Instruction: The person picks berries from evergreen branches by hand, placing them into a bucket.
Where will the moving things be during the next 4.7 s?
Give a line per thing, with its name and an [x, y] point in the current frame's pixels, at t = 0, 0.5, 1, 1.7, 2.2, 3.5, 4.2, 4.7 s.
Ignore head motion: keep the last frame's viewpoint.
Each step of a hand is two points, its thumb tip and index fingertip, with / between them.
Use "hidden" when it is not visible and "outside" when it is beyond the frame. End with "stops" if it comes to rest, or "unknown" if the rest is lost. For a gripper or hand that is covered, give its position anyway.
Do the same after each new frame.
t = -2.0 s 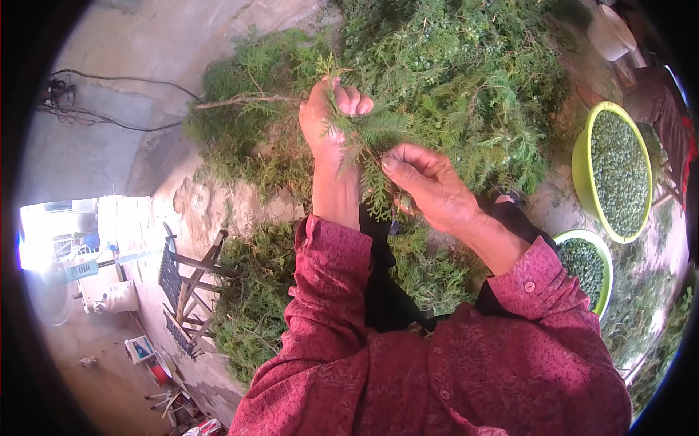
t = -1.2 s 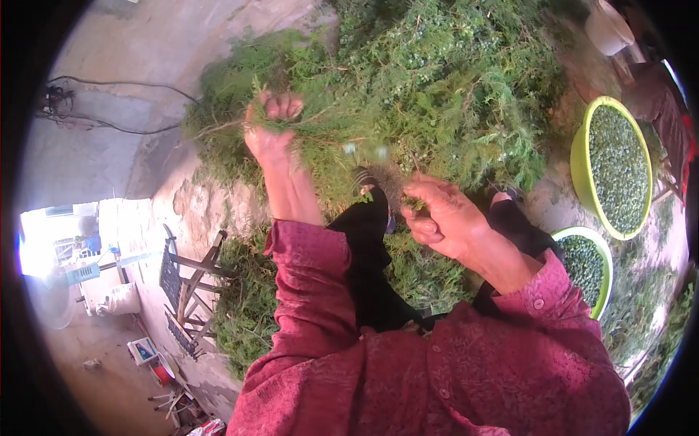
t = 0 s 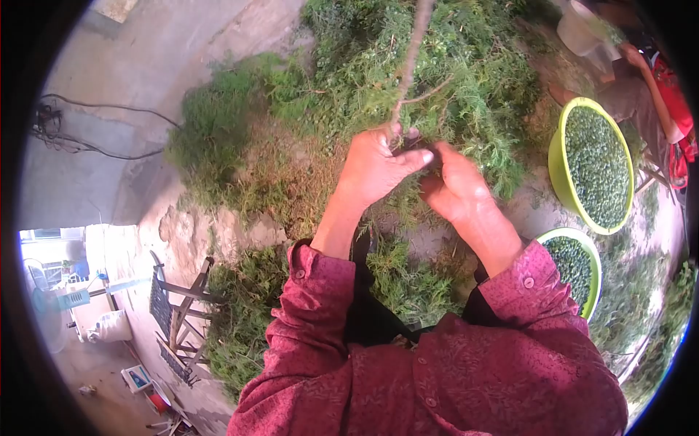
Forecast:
evergreen branch with long bare stem: [402, 122] [415, 124] [397, 118] [418, 125] [420, 126] [394, 190] [390, 197] [371, 186]
left hand: [428, 154]/[418, 145] [427, 159]/[423, 151] [417, 140]/[418, 134] [436, 154]/[433, 144] [428, 147]/[426, 136] [401, 127]/[407, 142] [394, 130]/[392, 147] [338, 120]/[341, 129]
right hand: [432, 140]/[418, 137] [434, 138]/[422, 136] [448, 131]/[432, 125] [445, 132]/[429, 133] [449, 130]/[431, 125] [434, 127]/[430, 132] [436, 135]/[435, 134] [467, 112]/[458, 123]

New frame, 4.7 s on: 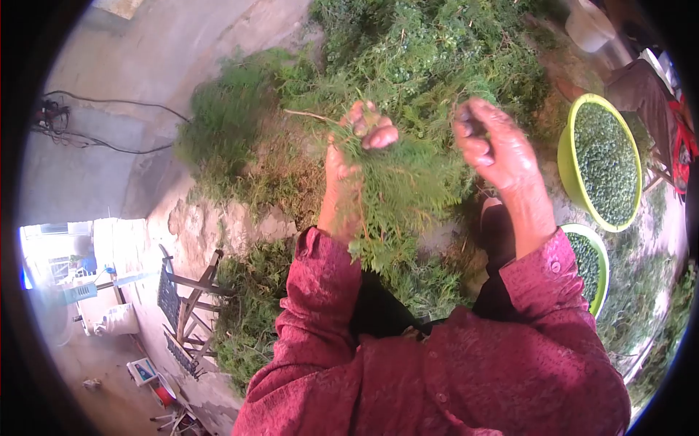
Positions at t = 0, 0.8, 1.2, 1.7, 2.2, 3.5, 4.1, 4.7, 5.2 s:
evergreen branch with long bare stem: [384, 174] [375, 153] [351, 154] [353, 154] [345, 155] [345, 160] [356, 156] [347, 159] [355, 158]
left hand: [351, 110]/[354, 118] [325, 119]/[337, 105] [314, 116]/[326, 111] [306, 111]/[312, 110] [297, 121]/[303, 120] [322, 121]/[324, 117] [337, 130]/[333, 116] [325, 128]/[316, 117] [338, 130]/[331, 117]
right hand: [478, 102]/[469, 113] [545, 229]/[547, 213] [350, 225]/[350, 189] [375, 241]/[367, 231] [328, 212]/[347, 189] [367, 135]/[389, 138] [452, 132]/[459, 133] [480, 137]/[478, 140] [425, 136]/[436, 145]

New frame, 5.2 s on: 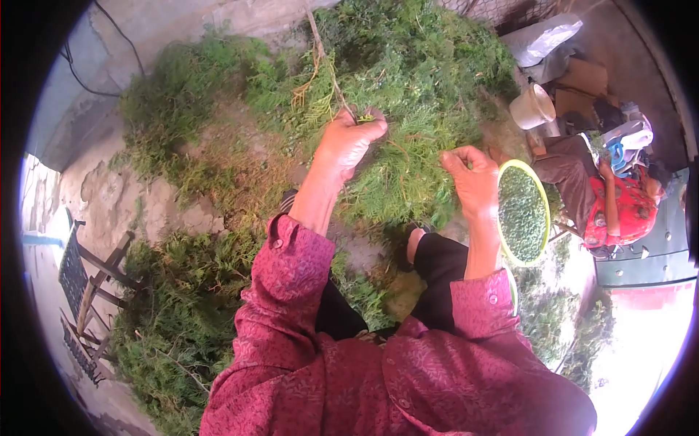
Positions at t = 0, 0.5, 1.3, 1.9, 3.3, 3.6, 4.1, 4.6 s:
evergreen branch with long bare stem: [388, 153] [372, 145] [385, 144] [180, 265] hidden hidden hidden hidden
small evergreen sprig: hidden hidden hidden hidden [401, 128] [394, 131] [401, 140] [255, 163]
left hand: [385, 126]/[380, 114] [361, 113]/[359, 108] [371, 119]/[367, 111] [171, 251]/[164, 237] [395, 138]/[393, 138] [382, 150]/[382, 151] [394, 156]/[397, 159] [237, 196]/[233, 197]
right hand: [445, 152]/[446, 161] [459, 184]/[455, 182] [477, 203]/[477, 203] [495, 279]/[498, 277] [424, 205]/[417, 202] [425, 199]/[417, 196] [428, 191]/[419, 189] [426, 194]/[419, 192]

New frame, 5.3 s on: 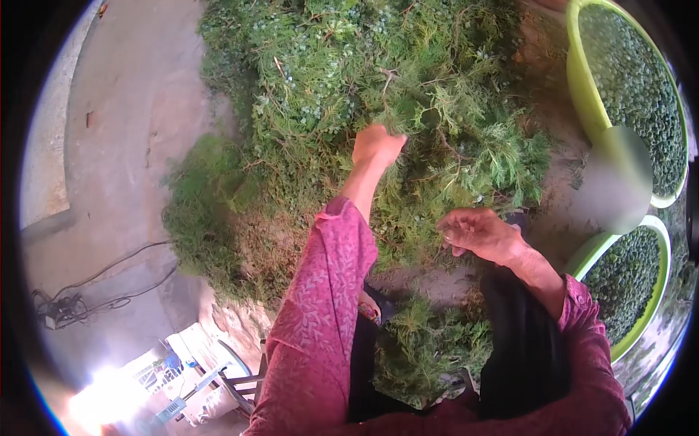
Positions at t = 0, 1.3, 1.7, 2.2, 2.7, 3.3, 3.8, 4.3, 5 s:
forked evergreen branch: [393, 131] [407, 200] [400, 225] [400, 235] [411, 229] [402, 219] [395, 232] [402, 234] [409, 230]
left hand: [401, 135]/[383, 140] [381, 189]/[385, 183] [370, 194]/[382, 186] [367, 191]/[386, 184] [371, 192]/[390, 185] [372, 206]/[384, 198] [354, 203]/[362, 191] [358, 203]/[366, 190] [352, 209]/[362, 193]
right hand: [448, 235]/[439, 229] [420, 237]/[425, 227] [415, 243]/[422, 235] [412, 243]/[419, 230] [419, 236]/[424, 222] [439, 263]/[440, 266] [450, 218]/[446, 211] [430, 246]/[438, 231] [444, 228]/[436, 227]

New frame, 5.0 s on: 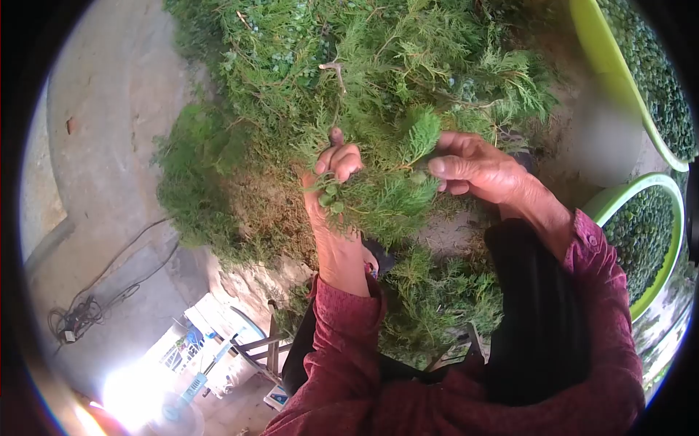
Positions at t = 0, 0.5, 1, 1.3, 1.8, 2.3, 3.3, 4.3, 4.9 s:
forked evergreen branch: [374, 169] [372, 159] [375, 133] [376, 139] [374, 140] [371, 136] [374, 154] [372, 139] [372, 139]
cluster of green berries: [331, 197] [333, 171] [343, 156] [360, 155] [387, 167] [395, 165] [400, 183] [461, 158] [454, 163]
left hand: [321, 152]/[331, 132] [309, 144]/[317, 134] [325, 122]/[329, 117] [346, 125]/[348, 118] [351, 136]/[363, 136] [359, 133]/[372, 138] [364, 159]/[373, 157] [350, 154]/[342, 151] [452, 172]/[446, 146]
right hand: [430, 166]/[423, 166] [439, 200]/[446, 213] [403, 166]/[408, 172] [418, 182]/[420, 205] [437, 152]/[433, 156] [397, 178]/[400, 158] [410, 195]/[404, 184] [458, 150]/[445, 150] [443, 141]/[430, 140]

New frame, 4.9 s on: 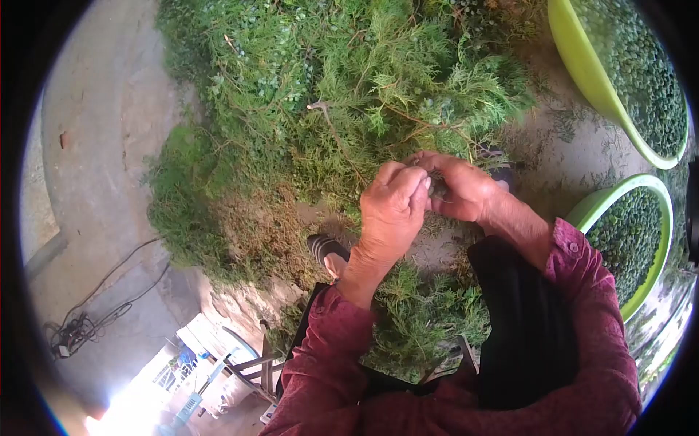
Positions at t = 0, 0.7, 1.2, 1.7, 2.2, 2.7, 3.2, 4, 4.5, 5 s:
forked evergreen branch: [355, 163] [355, 163] [355, 163] [355, 163] [361, 132] [387, 117] [163, 289] hidden hidden outside
cluster of green berries: [433, 185] [422, 188] [415, 190] [437, 180] [425, 213] [450, 228] [655, 359] hidden hidden hidden
left hand: [430, 193]/[423, 170] [427, 204]/[428, 191] [409, 197]/[403, 186] [377, 217]/[376, 212] [364, 114]/[359, 86] [364, 151]/[347, 156] [268, 365]/[276, 351] outside outside outside
right hand: [421, 164]/[409, 163] [419, 165]/[405, 170] [418, 168]/[408, 169] [431, 185]/[422, 177] [416, 221]/[412, 227] [441, 229]/[439, 235] unknown

